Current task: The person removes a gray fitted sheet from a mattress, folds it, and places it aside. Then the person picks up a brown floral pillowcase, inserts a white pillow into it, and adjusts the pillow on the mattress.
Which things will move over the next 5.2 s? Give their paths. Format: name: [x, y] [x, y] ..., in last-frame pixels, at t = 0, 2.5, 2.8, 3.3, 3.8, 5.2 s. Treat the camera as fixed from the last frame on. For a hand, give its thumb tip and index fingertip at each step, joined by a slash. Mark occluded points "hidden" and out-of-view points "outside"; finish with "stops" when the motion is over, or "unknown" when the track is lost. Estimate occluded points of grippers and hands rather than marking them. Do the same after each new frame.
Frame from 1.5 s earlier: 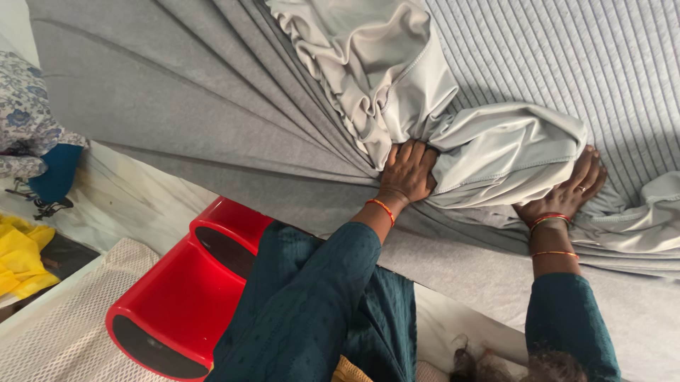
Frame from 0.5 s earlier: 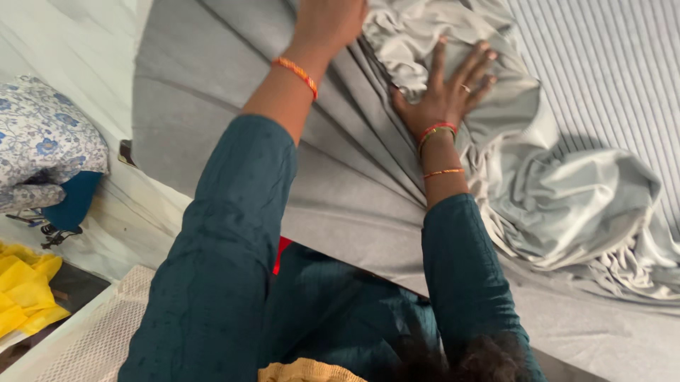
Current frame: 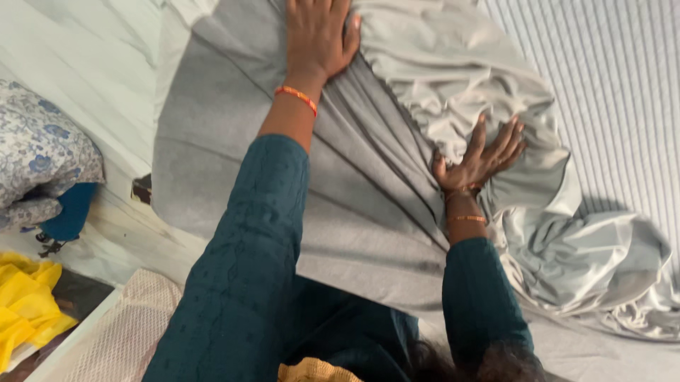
gray fitted sheet: [467, 191] [411, 187] [407, 223] [370, 247] [338, 241] [344, 218]
left hand: [358, 19]/outside [338, 52]/[324, 50] [285, 113]/[275, 112] [256, 179]/[252, 175] [262, 180]/[259, 166] [194, 54]/[215, 64]
right hand: [440, 150]/[484, 117] [449, 162]/[477, 138] [398, 196]/[424, 187] [357, 201]/[377, 180] [203, 113]/[213, 64] [210, 107]/[217, 74]

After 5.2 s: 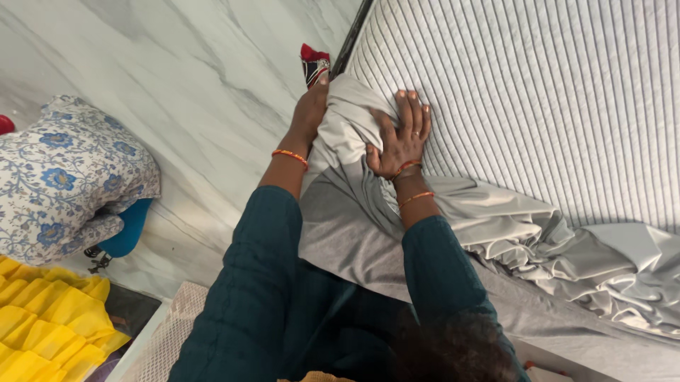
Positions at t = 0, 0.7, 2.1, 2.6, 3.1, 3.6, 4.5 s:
gray fitted sheet: [499, 249] [581, 288] [610, 296] [614, 289] [624, 284] [628, 286] [618, 286]
left hand: [323, 81]/[332, 89] [459, 217]/[453, 188] [568, 286]/[587, 260] [567, 283]/[585, 258] [550, 278]/[567, 253] [568, 278]/[575, 249] outside
right hand: [367, 141]/[375, 108] [475, 212]/[480, 188] [644, 347]/[665, 352] [642, 342]/[660, 347] [632, 339]/[653, 346] [627, 333]/[647, 339] outside

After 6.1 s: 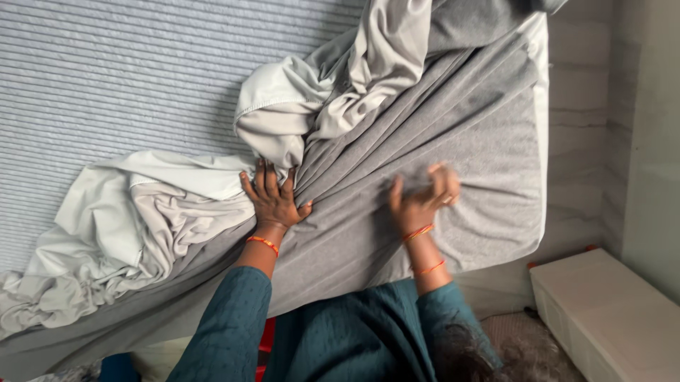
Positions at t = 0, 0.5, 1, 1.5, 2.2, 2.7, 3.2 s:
gray fitted sheet: [292, 196] [298, 194] [312, 188] [318, 197] [314, 205] [319, 192] [325, 205]
left hand: [312, 196]/[292, 166] [309, 200]/[288, 169] [308, 197]/[286, 166] [310, 195]/[289, 164] [315, 198]/[290, 164] [312, 193]/[282, 171] [521, 153]/[521, 112]

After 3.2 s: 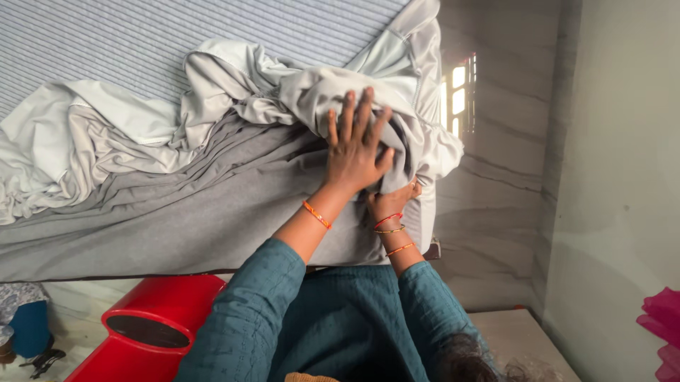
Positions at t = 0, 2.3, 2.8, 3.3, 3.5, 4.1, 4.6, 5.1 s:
gray fitted sheet: [228, 159] [253, 166] [238, 172] [258, 186] [262, 184] [246, 174] [263, 176] [273, 180]
right hand: [372, 188]/[392, 162] [431, 137]/[432, 133] [423, 207]/[430, 200] [423, 216]/[433, 195] [409, 208]/[421, 187] [432, 224]/[449, 190] [424, 164]/[425, 143] [419, 159]/[419, 156]

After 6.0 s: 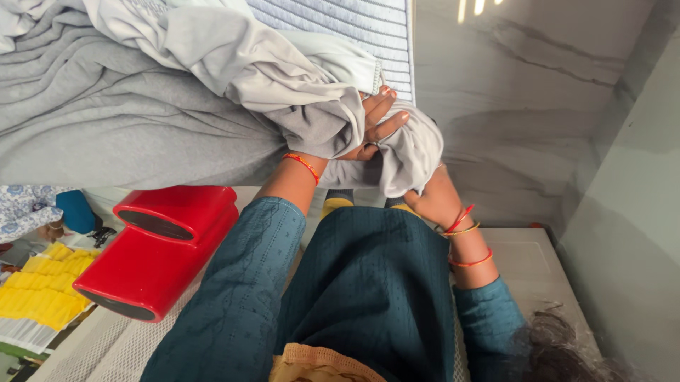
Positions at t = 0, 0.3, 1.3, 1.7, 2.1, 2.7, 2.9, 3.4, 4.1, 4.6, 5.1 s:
gray fitted sheet: [181, 85] [183, 89] [196, 99] [219, 106] [231, 125] [208, 127] [181, 135] [163, 130] [135, 108] [115, 96] [77, 76]
left hand: [347, 108]/[345, 68] [347, 105]/[346, 66] [347, 103]/[350, 67] [349, 104]/[353, 69] [357, 95]/[363, 61] [310, 144]/[320, 117] [271, 158]/[281, 135] [281, 176]/[290, 156] [159, 182]/[141, 166] [83, 98]/[53, 104] [84, 82]/[74, 86]
right hand: [402, 186]/[398, 152] [403, 161]/[401, 127] [401, 175]/[410, 162] [387, 199]/[390, 195] [373, 205]/[378, 206] [291, 230]/[292, 208] [261, 232]/[258, 213] [264, 178]/[299, 161] [231, 84]/[238, 47] [275, 77]/[286, 36] [257, 87]/[266, 47]

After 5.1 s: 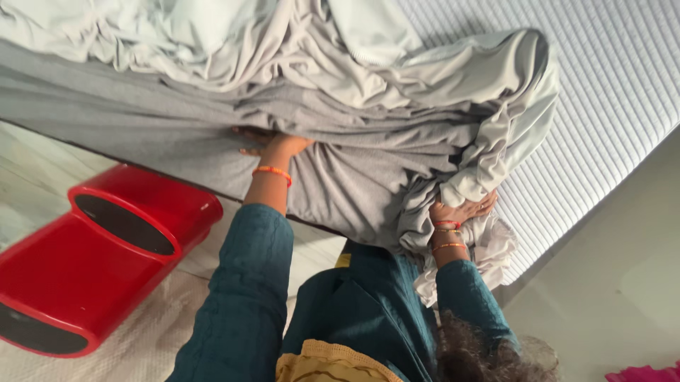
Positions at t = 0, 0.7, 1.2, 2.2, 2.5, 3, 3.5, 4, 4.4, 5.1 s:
gray fitted sheet: [297, 106] [290, 100] [290, 96] [350, 147] [416, 196] [382, 148] [311, 111] [255, 92] [200, 94] [207, 77]
left hand: [326, 124]/[278, 107] [321, 125]/[274, 108] [325, 126]/[280, 101] [333, 157]/[299, 119] [448, 287]/[504, 282] [407, 257]/[434, 252] [347, 229]/[348, 226] [299, 209]/[301, 210] [253, 218]/[289, 212] [312, 195]/[313, 185]
right hand: [443, 186]/[485, 176] [443, 186]/[481, 177] [449, 183]/[489, 177] [445, 242]/[493, 246] [454, 283]/[488, 288] [412, 246]/[441, 259] [365, 245]/[379, 236] [292, 224]/[296, 217] [302, 226]/[307, 220] [308, 214]/[311, 197]

